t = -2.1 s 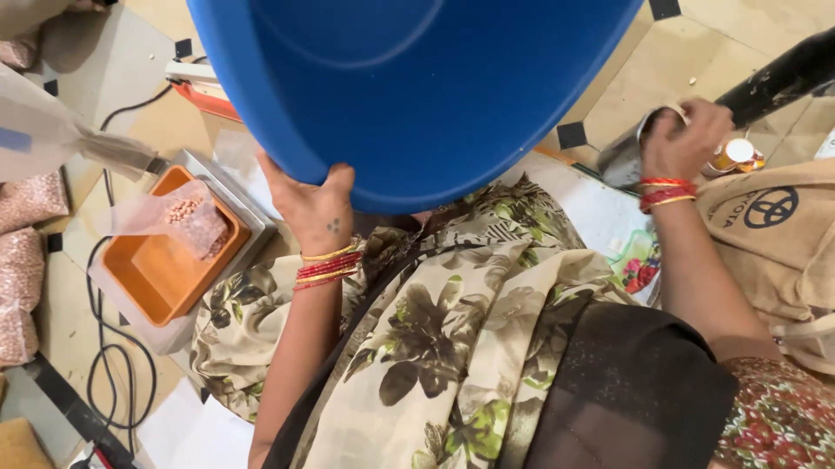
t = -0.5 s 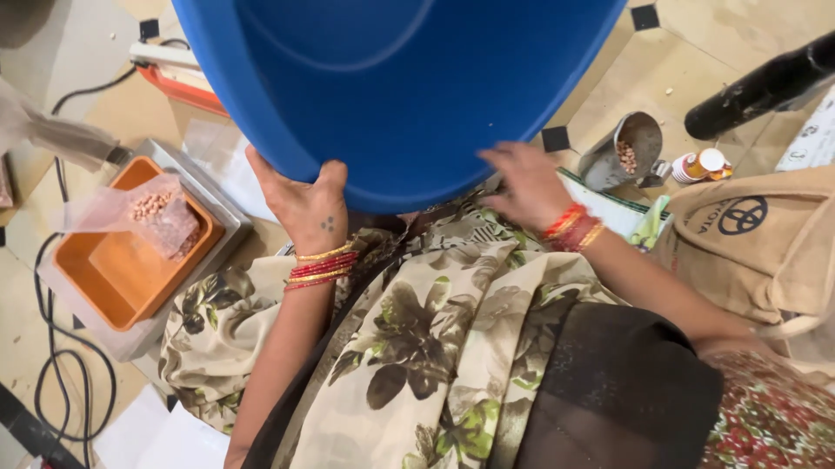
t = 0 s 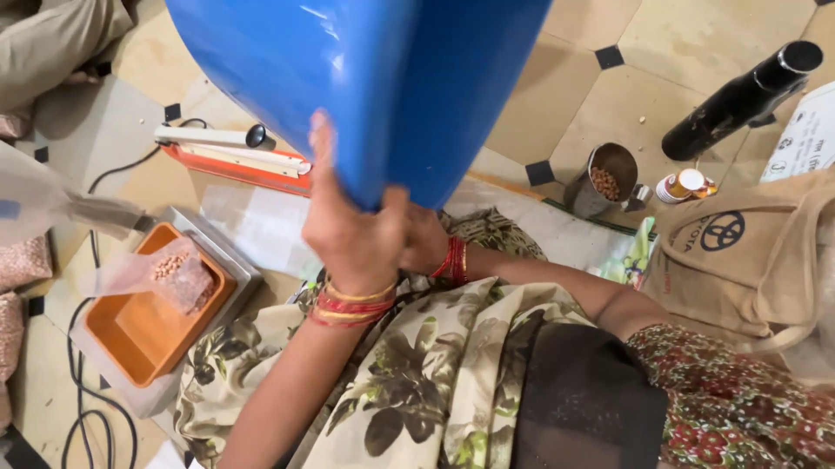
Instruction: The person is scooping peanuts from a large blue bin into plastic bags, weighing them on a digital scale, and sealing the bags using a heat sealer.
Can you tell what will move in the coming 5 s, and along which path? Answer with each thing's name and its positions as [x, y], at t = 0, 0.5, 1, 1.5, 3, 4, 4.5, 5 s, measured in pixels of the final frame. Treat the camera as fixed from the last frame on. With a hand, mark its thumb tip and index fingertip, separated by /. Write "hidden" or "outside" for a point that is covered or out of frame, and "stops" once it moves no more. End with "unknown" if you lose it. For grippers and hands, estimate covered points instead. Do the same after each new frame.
large blue plastic tub: [365, 78] [502, 30] [583, 12] outside outside outside stops
left hand: [379, 176]/[327, 127] [415, 233]/[418, 192] [305, 303]/[304, 289] [304, 297]/[305, 284] [310, 301]/[313, 286] [315, 298]/[325, 279] [317, 293]/[328, 274] [307, 276]/[319, 261]
right hand: [386, 241]/[376, 203] [612, 20]/[611, 8] [730, 14]/outside outside [525, 108]/[552, 58] outside unknown

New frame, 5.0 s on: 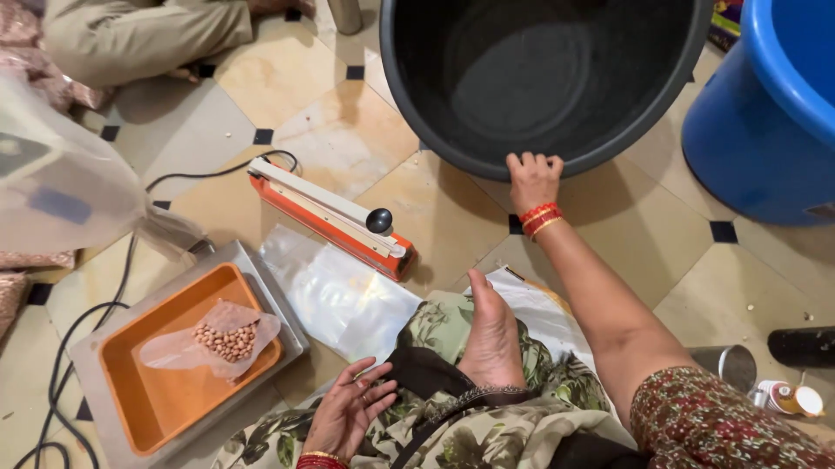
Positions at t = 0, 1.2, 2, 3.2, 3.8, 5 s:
empty black plastic tub: [541, 65] [541, 86] [580, 116] outside outside outside
left hand: [361, 378]/[372, 359] [356, 370]/[367, 351] [350, 363]/[361, 347] outside [540, 324]/[540, 288] [541, 337]/[533, 331]
right hand: [521, 167]/[513, 164] [521, 183]/[515, 177] [671, 62]/[688, 39] [826, 159]/outside outside outside

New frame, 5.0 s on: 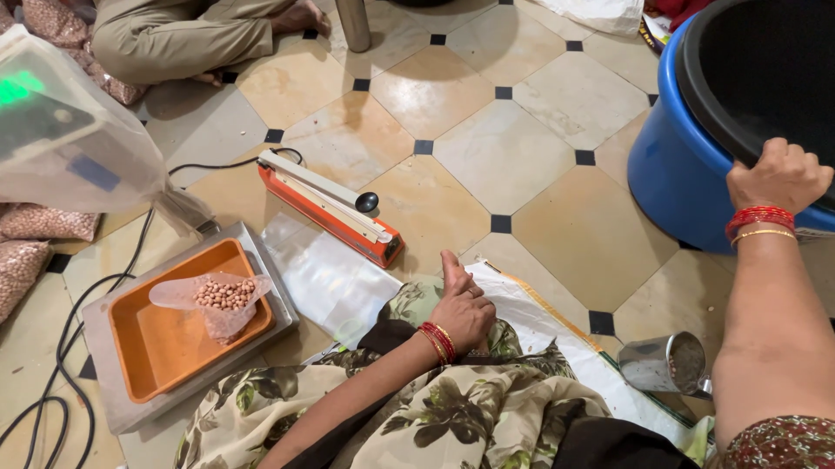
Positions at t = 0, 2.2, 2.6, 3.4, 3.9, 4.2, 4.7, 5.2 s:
empty black plastic tub: [770, 89] hidden hidden [714, 91] [726, 100] [721, 106] [715, 82] [706, 80]
clear plastic bag of peanuts: [222, 298] [232, 285] [227, 294] [203, 308] stops
left hand: [490, 320]/[484, 316] [288, 276]/[244, 239] [279, 284]/[256, 286] [330, 280]/[306, 264] [370, 49]/[380, 52] [485, 241]/[473, 217] [472, 317]/[455, 308] [438, 251]/[453, 258]

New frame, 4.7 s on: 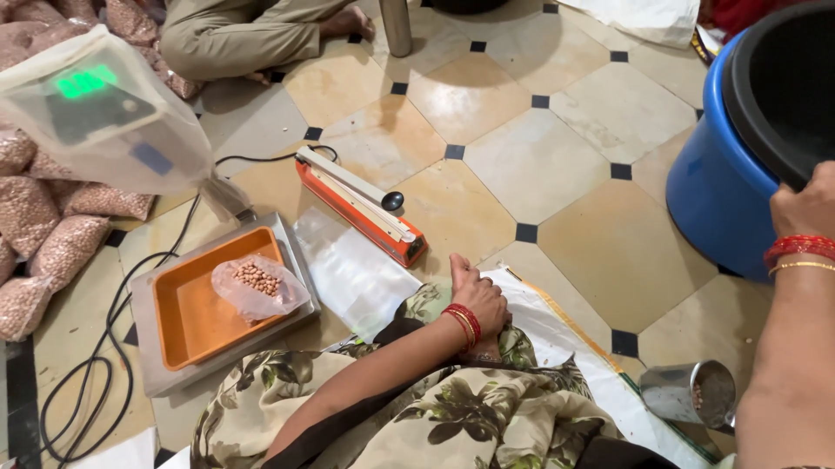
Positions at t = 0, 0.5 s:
left hand: [504, 319]/[487, 309] [474, 251]/[488, 260]
right hand: [788, 189]/[806, 186] [790, 168]/[789, 168]

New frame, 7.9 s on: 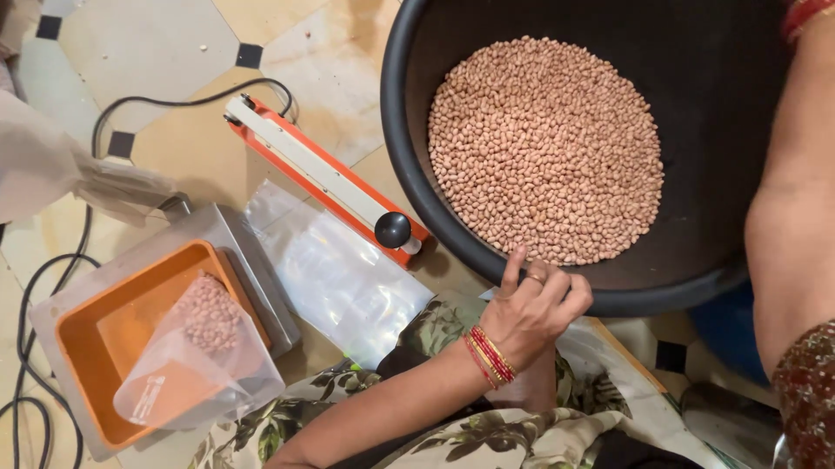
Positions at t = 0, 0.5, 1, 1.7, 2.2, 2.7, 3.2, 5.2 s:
steel mug with handle: [731, 423] [731, 423] [731, 423] [731, 423] [812, 387] [625, 404] [234, 301] [482, 145]
black tub of peanuts: [587, 137] [586, 144] [600, 125] [615, 85] stops
left hand: [565, 294]/[573, 283] [576, 304]/[590, 285] [590, 276]/[603, 259] [523, 352]/[524, 312] [444, 328]/[442, 318] [301, 347]/[285, 331] [268, 353]/[260, 346] [249, 385]/[246, 379]

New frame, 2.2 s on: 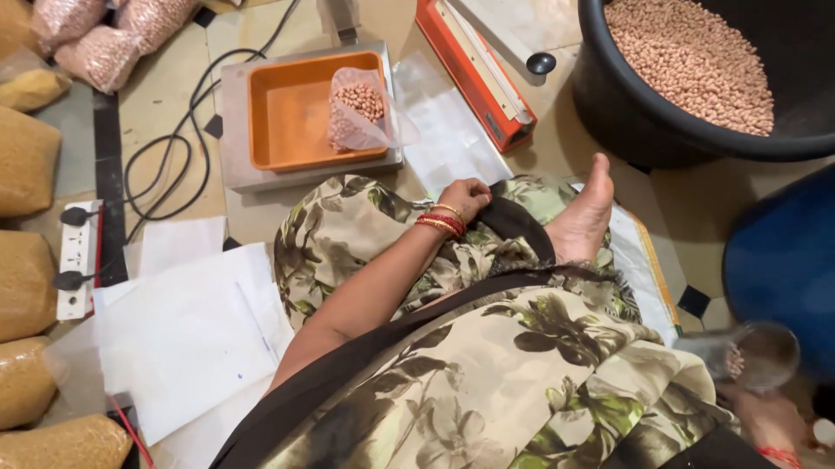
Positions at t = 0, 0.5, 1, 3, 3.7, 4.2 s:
steel mug with handle: [741, 357] [658, 199] [395, 42] outside [391, 10] outside
clear plastic bag of peanuts: [361, 109] [361, 109] [336, 90] [329, 96] [335, 95] [339, 90]
left hand: [489, 196]/[488, 192] [408, 121]/[409, 96] [372, 124]/[370, 115] [360, 127]/[361, 120] [368, 130]/[366, 115] [370, 123]/[369, 97]
right hand: [724, 384]/[756, 391] [711, 243]/[710, 241] [379, 107]/[388, 100] outside [377, 70]/[385, 63] [749, 29]/[768, 23]

